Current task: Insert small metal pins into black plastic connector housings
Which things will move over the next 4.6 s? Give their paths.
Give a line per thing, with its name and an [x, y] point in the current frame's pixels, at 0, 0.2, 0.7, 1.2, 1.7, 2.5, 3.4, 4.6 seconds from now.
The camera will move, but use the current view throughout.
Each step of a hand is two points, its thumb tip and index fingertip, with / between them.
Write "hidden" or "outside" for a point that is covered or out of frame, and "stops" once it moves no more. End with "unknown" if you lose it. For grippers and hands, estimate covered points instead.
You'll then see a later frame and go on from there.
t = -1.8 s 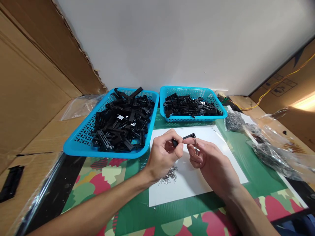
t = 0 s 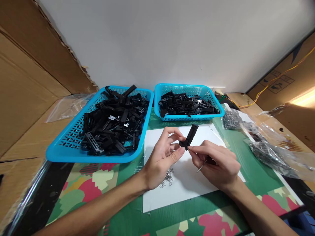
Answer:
black plastic connector housing: [190, 136] [189, 135] [193, 146] [190, 147] [185, 150] [191, 142] [189, 137] [183, 141]
thin metal rod tool: [201, 167] [200, 162] [199, 154] [197, 147] [196, 140] [232, 126] [229, 153] [199, 145]
left hand: [186, 148]/[182, 139] [185, 146]/[179, 140] [192, 154]/[188, 148] [182, 153]/[185, 149] [181, 155]/[186, 152] [185, 150]/[185, 145] [189, 146]/[193, 146] [186, 142]/[187, 150]
right hand: [195, 151]/[187, 153] [191, 149]/[186, 152] [198, 148]/[190, 151] [204, 142]/[196, 143] [189, 145]/[188, 150] [226, 130]/[220, 129] [224, 155]/[226, 162] [191, 145]/[189, 148]

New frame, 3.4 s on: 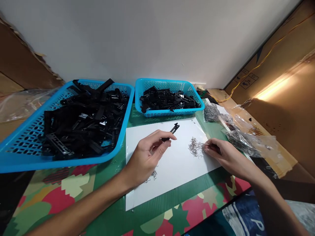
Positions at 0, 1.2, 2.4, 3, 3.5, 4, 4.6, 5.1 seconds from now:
black plastic connector housing: [171, 132] [166, 137] [170, 142] [170, 143] [169, 141] [171, 142] stops
thin metal rod tool: [209, 145] [180, 139] [182, 135] [179, 137] [180, 135] [182, 126] stops
left hand: [170, 142]/[174, 141] [167, 137]/[168, 145] [166, 147]/[170, 146] stops
right hand: [204, 147]/[206, 153] [172, 140]/[171, 144] [179, 137]/[181, 143] [181, 137]/[182, 146] [181, 135]/[179, 141] [178, 125]/[180, 129] [177, 125]/[180, 130] [176, 128]/[180, 133]

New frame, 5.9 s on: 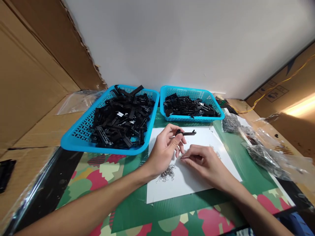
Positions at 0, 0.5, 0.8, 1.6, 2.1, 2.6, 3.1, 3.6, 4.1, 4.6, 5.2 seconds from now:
black plastic connector housing: [186, 134] [192, 132] [184, 125] [177, 95] [168, 95] stops
black plastic connector housing: hidden hidden hidden hidden hidden hidden hidden hidden [121, 104] [181, 146] [177, 148]
thin metal rod tool: [183, 158] [185, 159] [178, 160] [179, 165] [181, 164] [184, 166] [184, 164] [195, 161] [196, 156] [197, 150] [195, 147]
left hand: [185, 133]/[183, 134] [190, 136]/[191, 134] [185, 124]/[181, 123] [192, 90]/[184, 90] [168, 91]/[170, 93] [176, 115]/[175, 117] [169, 113]/[167, 116] [129, 128]/[123, 130] [146, 97]/[135, 106] [199, 144]/[194, 150] [190, 144]/[187, 152]
right hand: [183, 158]/[181, 163] [188, 159]/[187, 164] [182, 159]/[184, 164] [182, 162]/[184, 169] [184, 163]/[183, 171] [186, 166]/[182, 175] [186, 165]/[182, 173] [194, 161]/[191, 166] [202, 145]/[199, 154] [196, 149]/[195, 158] [193, 149]/[191, 150]

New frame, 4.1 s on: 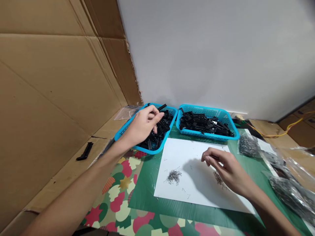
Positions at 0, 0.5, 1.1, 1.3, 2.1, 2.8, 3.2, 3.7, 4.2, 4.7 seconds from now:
black plastic connector housing: [151, 117] [187, 152] [184, 154] [184, 159] [199, 154] [200, 154] [203, 155] [205, 157] [196, 156] [193, 157]
thin metal rod tool: [201, 166] [201, 161] [200, 158] [201, 157] [204, 175] [207, 175] [211, 168] [212, 171] [207, 157] [202, 146]
left hand: [165, 113]/[159, 118] [201, 154]/[198, 159] [195, 153]/[192, 160] [195, 152]/[194, 157] [198, 161]/[204, 153] [196, 161]/[205, 156] [197, 154]/[206, 157] [197, 164]/[198, 155] [192, 160]/[194, 158] [192, 161]/[194, 160]
right hand: [205, 156]/[203, 164] [201, 159]/[199, 167] [198, 159]/[197, 159] [200, 158]/[198, 159] [206, 167]/[201, 168] [205, 165]/[198, 166] [205, 163]/[199, 160] [210, 162]/[203, 162] [207, 154]/[199, 152] [196, 148]/[199, 151]

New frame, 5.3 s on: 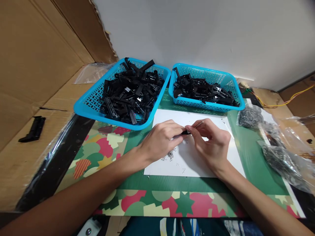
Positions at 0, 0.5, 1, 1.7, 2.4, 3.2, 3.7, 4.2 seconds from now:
black plastic connector housing: [186, 132] [187, 117] [183, 114] [185, 119] [192, 122] [195, 126] [198, 128] [199, 126]
thin metal rod tool: [199, 125] [194, 130] [190, 135] [192, 139] [229, 141] [231, 138] [217, 140] [201, 141]
left hand: [186, 136]/[186, 140] [183, 122]/[178, 120] [184, 124]/[182, 124] [185, 129]/[187, 130] [189, 133]/[194, 134] [190, 138]/[197, 139] [196, 141]/[202, 143] [199, 139]/[200, 143]
right hand: [191, 127]/[192, 132] [197, 131]/[191, 135] [188, 140]/[186, 139] [190, 139]/[185, 143] [225, 140]/[223, 141] [226, 139]/[226, 145] [210, 141]/[209, 145] [206, 139]/[197, 138]

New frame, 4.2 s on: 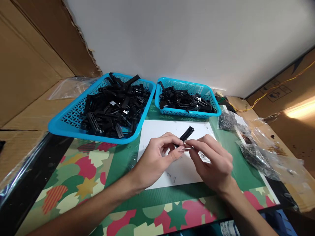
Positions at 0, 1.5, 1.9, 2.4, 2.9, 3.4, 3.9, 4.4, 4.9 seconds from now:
black plastic connector housing: [186, 135] [184, 133] [177, 144] [177, 145] [177, 144] [176, 144] [178, 144] stops
thin metal rod tool: [188, 149] hidden [189, 141] [187, 141] [187, 141] [185, 142] [191, 133] [190, 133] hidden
left hand: [186, 147]/[187, 151] [181, 146]/[187, 149] [180, 149]/[181, 150] [180, 150]/[183, 151] [178, 147]/[180, 155] [175, 146]/[177, 155] [176, 148]/[180, 153] [175, 148]/[180, 153] [179, 142]/[181, 150]
right hand: [193, 147]/[184, 147] [195, 143]/[191, 144] [187, 141]/[186, 146] [187, 144]/[184, 145] [185, 142]/[184, 145] [185, 143]/[186, 151] [190, 130]/[188, 135] [185, 132]/[187, 137] [189, 141]/[178, 135]

